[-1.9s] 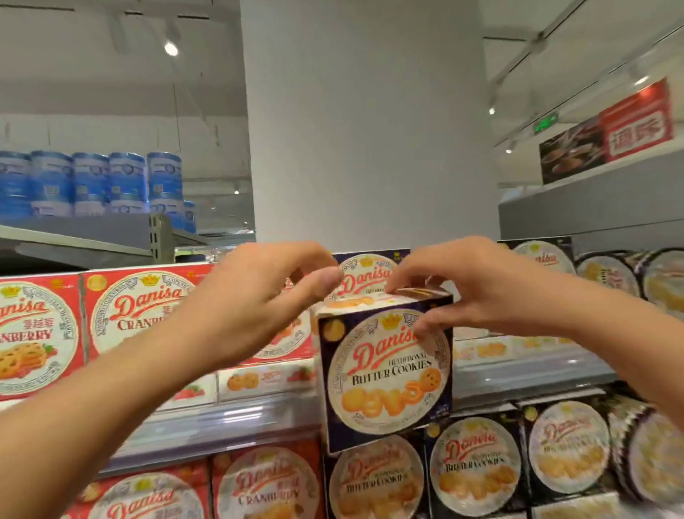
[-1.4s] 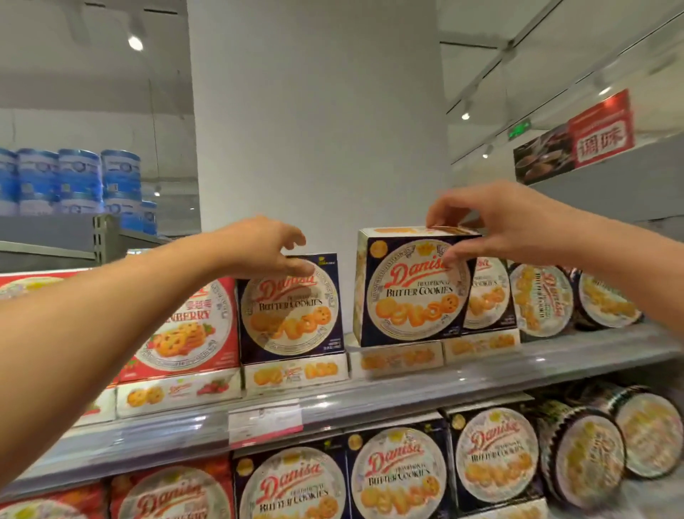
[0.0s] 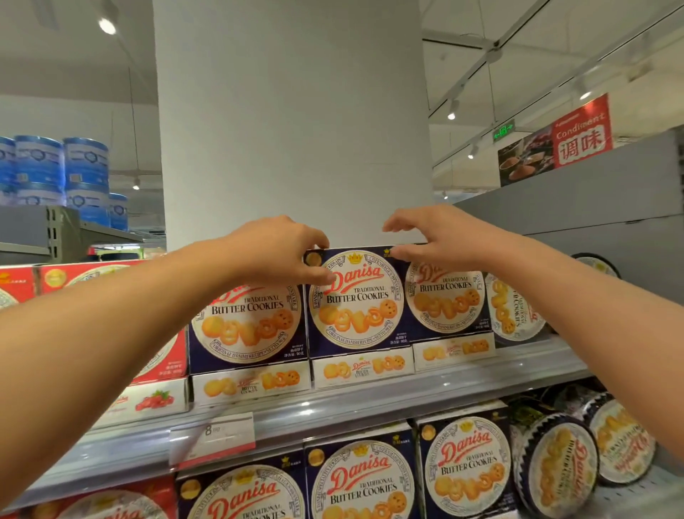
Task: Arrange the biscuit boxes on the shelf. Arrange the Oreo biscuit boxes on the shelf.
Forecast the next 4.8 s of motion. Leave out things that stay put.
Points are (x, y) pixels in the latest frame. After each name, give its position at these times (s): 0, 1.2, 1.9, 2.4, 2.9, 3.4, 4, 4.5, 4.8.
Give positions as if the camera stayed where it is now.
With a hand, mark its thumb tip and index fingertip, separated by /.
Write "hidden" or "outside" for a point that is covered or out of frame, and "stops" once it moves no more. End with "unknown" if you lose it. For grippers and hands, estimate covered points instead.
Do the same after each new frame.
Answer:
left hand: (338, 275)/(329, 245) (313, 286)/(310, 237) outside outside outside outside outside outside outside
right hand: (391, 249)/(383, 226) (410, 276)/(404, 238) outside/(61, 512) outside outside outside outside outside outside

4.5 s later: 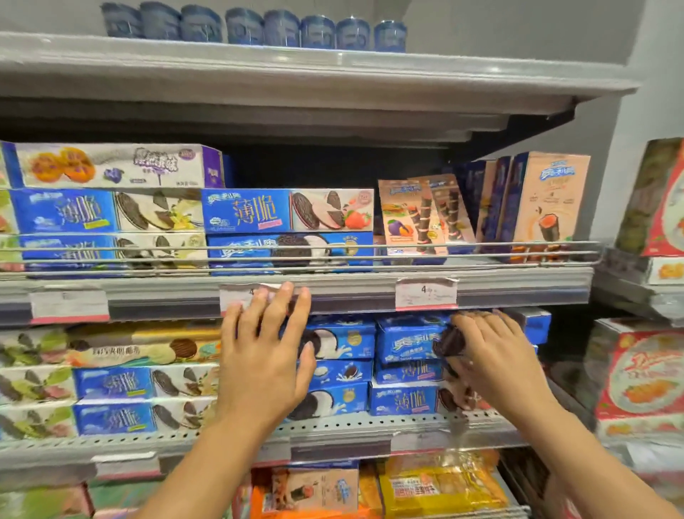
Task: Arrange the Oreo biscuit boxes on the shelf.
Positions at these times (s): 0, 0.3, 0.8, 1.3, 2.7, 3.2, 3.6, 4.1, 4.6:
blue original Oreo box: (436, 338) (453, 358) (478, 292) (473, 220) (291, 210) stops
strawberry Oreo Thins box: (287, 211) (287, 211) (298, 210) (308, 170) (244, 287) (457, 363) (493, 370) (460, 342) (449, 335)
left hand: (304, 340)/(296, 290) (305, 331)/(305, 292) (316, 231)/(296, 178) (316, 206)/(275, 160) (251, 328)/(214, 275) (405, 371)/(387, 334) (431, 384)/(408, 347) (424, 366)/(388, 332) (418, 362)/(377, 323)
right hand: (457, 368)/(459, 325) (479, 384)/(485, 334) (514, 325)/(525, 266) (506, 253)/(528, 200) (380, 249)/(368, 221) (544, 373)/(550, 340) (570, 390)/(580, 365) (512, 367)/(526, 329) (491, 358)/(511, 319)

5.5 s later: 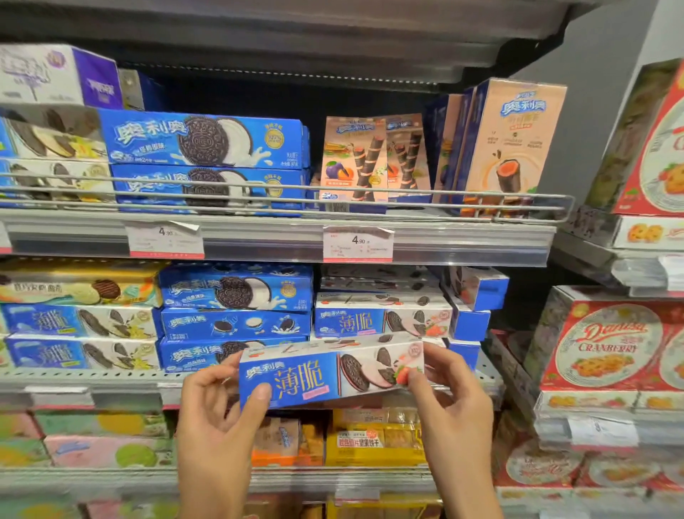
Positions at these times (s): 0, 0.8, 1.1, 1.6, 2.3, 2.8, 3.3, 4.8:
strawberry Oreo Thins box: (331, 371) (233, 389) (247, 383) (364, 341) (396, 296) (385, 291) stops
white and purple blueberry cookie box: (45, 75) (45, 75) (45, 75) (45, 75) (45, 75) (45, 75) (45, 75) (11, 76)
left hand: (262, 395)/(235, 373) (153, 419)/(126, 395) (170, 408)/(142, 382) (294, 342)/(267, 320) (344, 321)/(316, 276) (292, 311)/(283, 271) (250, 318)/(241, 273) outside
right hand: (411, 371)/(415, 355) (370, 332)/(375, 307) (382, 327)/(382, 306) (444, 346)/(454, 328) (438, 324)/(470, 293) (446, 315)/(457, 290) (367, 314)/(376, 279) (290, 255)/(303, 196)

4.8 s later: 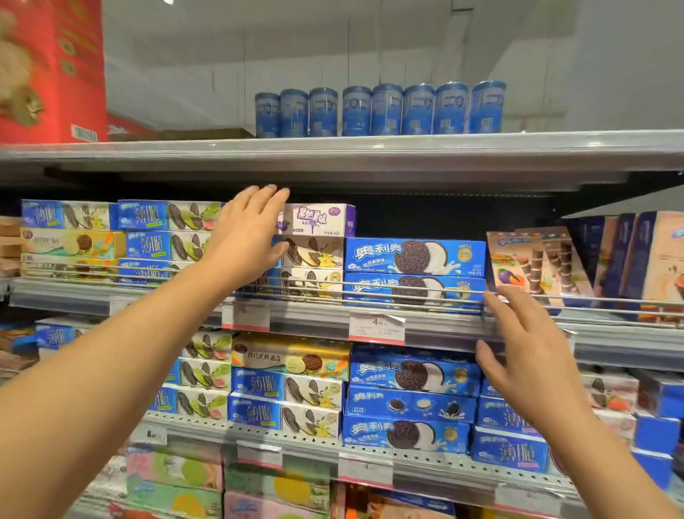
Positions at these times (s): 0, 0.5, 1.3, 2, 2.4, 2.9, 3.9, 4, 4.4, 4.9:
white and purple blueberry cookie box: (291, 219) (294, 218) (263, 347) (197, 404) (177, 383) (157, 381) (34, 363) (14, 360) (21, 345) (69, 345)
vanilla Oreo Thins box: (66, 335) (66, 335) (66, 335) (66, 335) (79, 340) (82, 341) outside outside outside outside
left hand: (287, 242)/(282, 186) (281, 242)/(279, 202) (250, 370)/(254, 326) (77, 385)/(90, 360) (86, 360)/(91, 317) (80, 364)/(91, 328) outside outside outside outside
right hand: (480, 348)/(490, 300) (480, 343)/(491, 291) (331, 365)/(349, 307) (235, 428)/(260, 399) (205, 403)/(236, 383) (187, 394)/(214, 370) (43, 387)/(81, 354) (26, 384)/(63, 349) (43, 363)/(53, 346) (99, 369)/(91, 350)

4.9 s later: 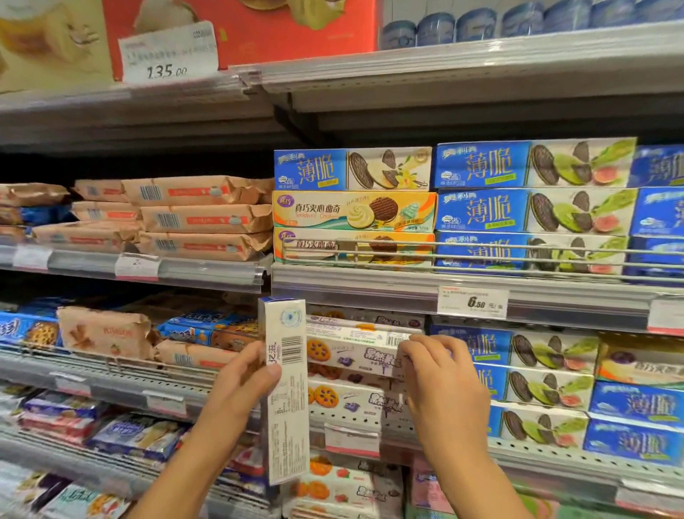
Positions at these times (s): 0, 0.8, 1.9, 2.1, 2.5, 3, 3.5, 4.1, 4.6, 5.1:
vanilla Oreo Thins box: (285, 391) (293, 392) (491, 456) (567, 459) outside outside outside outside outside outside
left hand: (281, 366)/(292, 354) (295, 377)/(301, 346) (326, 378)/(316, 336) (341, 378)/(326, 340) (601, 417)/(590, 378) outside outside outside outside outside
right hand: (412, 381)/(404, 357) (396, 350)/(400, 324) (579, 465)/(592, 409) (667, 474)/(669, 412) outside outside outside outside outside outside

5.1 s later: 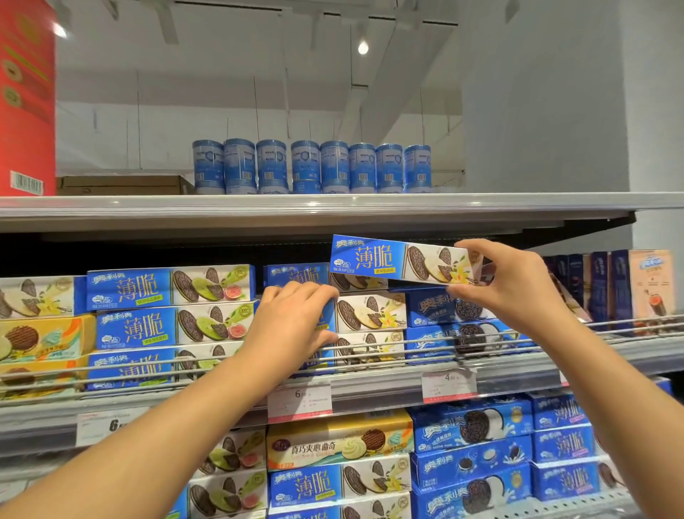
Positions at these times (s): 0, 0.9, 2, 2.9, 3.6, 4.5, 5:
vanilla Oreo Thins box: (404, 261) (341, 276) (336, 277) (322, 278) stops
left hand: (342, 332)/(338, 288) (287, 301)/(283, 259) (298, 324)/(301, 281) (509, 378)/(487, 343) (503, 366)/(481, 336) (504, 358)/(483, 336) (496, 319)/(485, 275)
right hand: (449, 289)/(457, 242) (383, 279)/(387, 249) (379, 290)/(392, 242) (565, 296)/(553, 275) (533, 296)/(510, 260) (538, 290)/(520, 258) (536, 284)/(519, 259)

